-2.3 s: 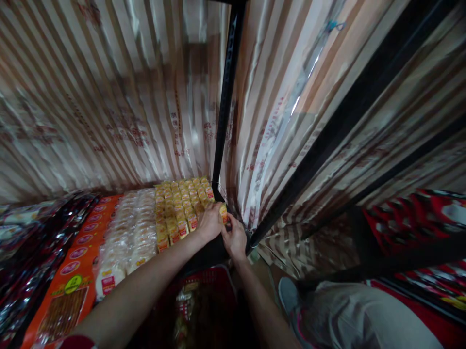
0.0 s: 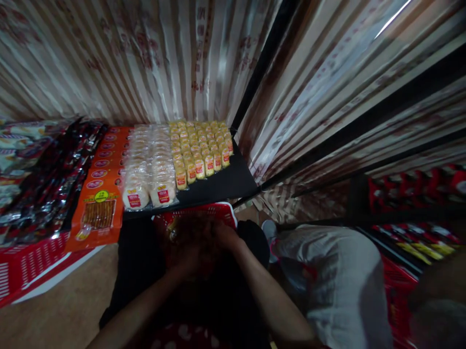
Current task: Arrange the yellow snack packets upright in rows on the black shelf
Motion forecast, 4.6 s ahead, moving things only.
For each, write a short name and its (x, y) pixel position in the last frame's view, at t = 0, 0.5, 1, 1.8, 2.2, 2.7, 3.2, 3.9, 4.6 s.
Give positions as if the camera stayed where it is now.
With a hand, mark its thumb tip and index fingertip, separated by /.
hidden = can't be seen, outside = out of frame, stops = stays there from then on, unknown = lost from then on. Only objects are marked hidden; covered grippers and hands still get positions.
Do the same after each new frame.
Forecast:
yellow snack packet with red label: hidden (221, 225) (212, 226) (222, 206) (234, 198) (247, 179) (244, 156) (236, 150) (234, 150)
left hand: (209, 250)/(213, 236) (220, 241)/(222, 233) unknown
right hand: (217, 236)/(214, 237) (216, 244)/(213, 245) (217, 236)/(212, 234) (233, 214)/(240, 200) (242, 197)/(242, 192) (242, 182)/(247, 175) unknown

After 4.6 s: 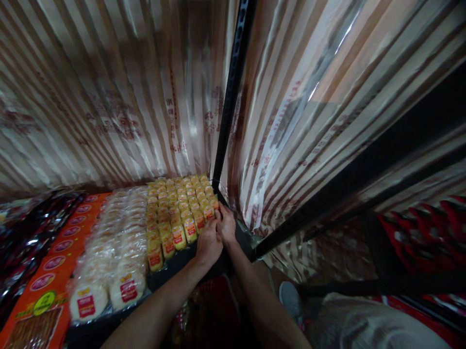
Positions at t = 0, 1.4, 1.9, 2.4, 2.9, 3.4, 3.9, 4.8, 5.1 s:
yellow snack packet with red label: hidden hidden (205, 334) (198, 348) (189, 321) (194, 312) (185, 291) (217, 237) (224, 207)
left hand: (216, 237)/(222, 220) outside/(209, 348) (195, 345)/(199, 318) outside/(200, 339) (171, 319)/(180, 307) (187, 313)/(191, 296) (178, 292)/(181, 272) (210, 248)/(212, 224) (223, 208)/(220, 194)
right hand: (219, 210)/(219, 203) (210, 317)/(208, 310) (203, 317)/(197, 297) unknown

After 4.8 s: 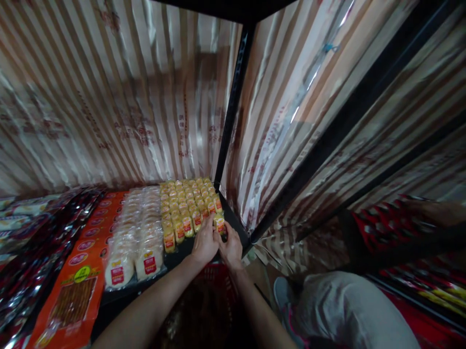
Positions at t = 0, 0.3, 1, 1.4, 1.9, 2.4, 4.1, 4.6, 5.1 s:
yellow snack packet with red label: (220, 225) (226, 201) (220, 177) (217, 180) (217, 184) stops
left hand: (216, 231)/(217, 213) (225, 201)/(223, 191) (219, 175)/(219, 172) (216, 179)/(217, 174) (217, 181)/(215, 179) (214, 182)/(215, 179) (204, 315)/(210, 305) unknown
right hand: (219, 232)/(224, 222) (225, 210)/(230, 202) (223, 185)/(221, 178) (222, 186)/(220, 181) (219, 186)/(216, 185) (217, 185)/(214, 187) (204, 307)/(199, 304) unknown

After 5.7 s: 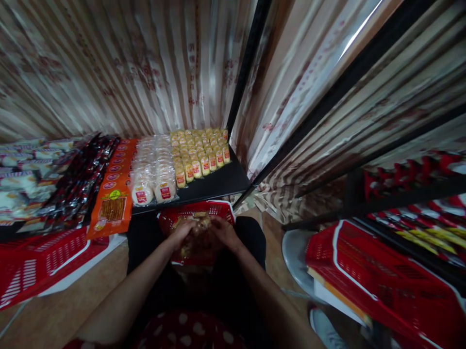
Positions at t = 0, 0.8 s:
yellow snack packet with red label: (202, 224) (216, 218)
right hand: (209, 225)/(207, 219) (227, 220)/(225, 212)

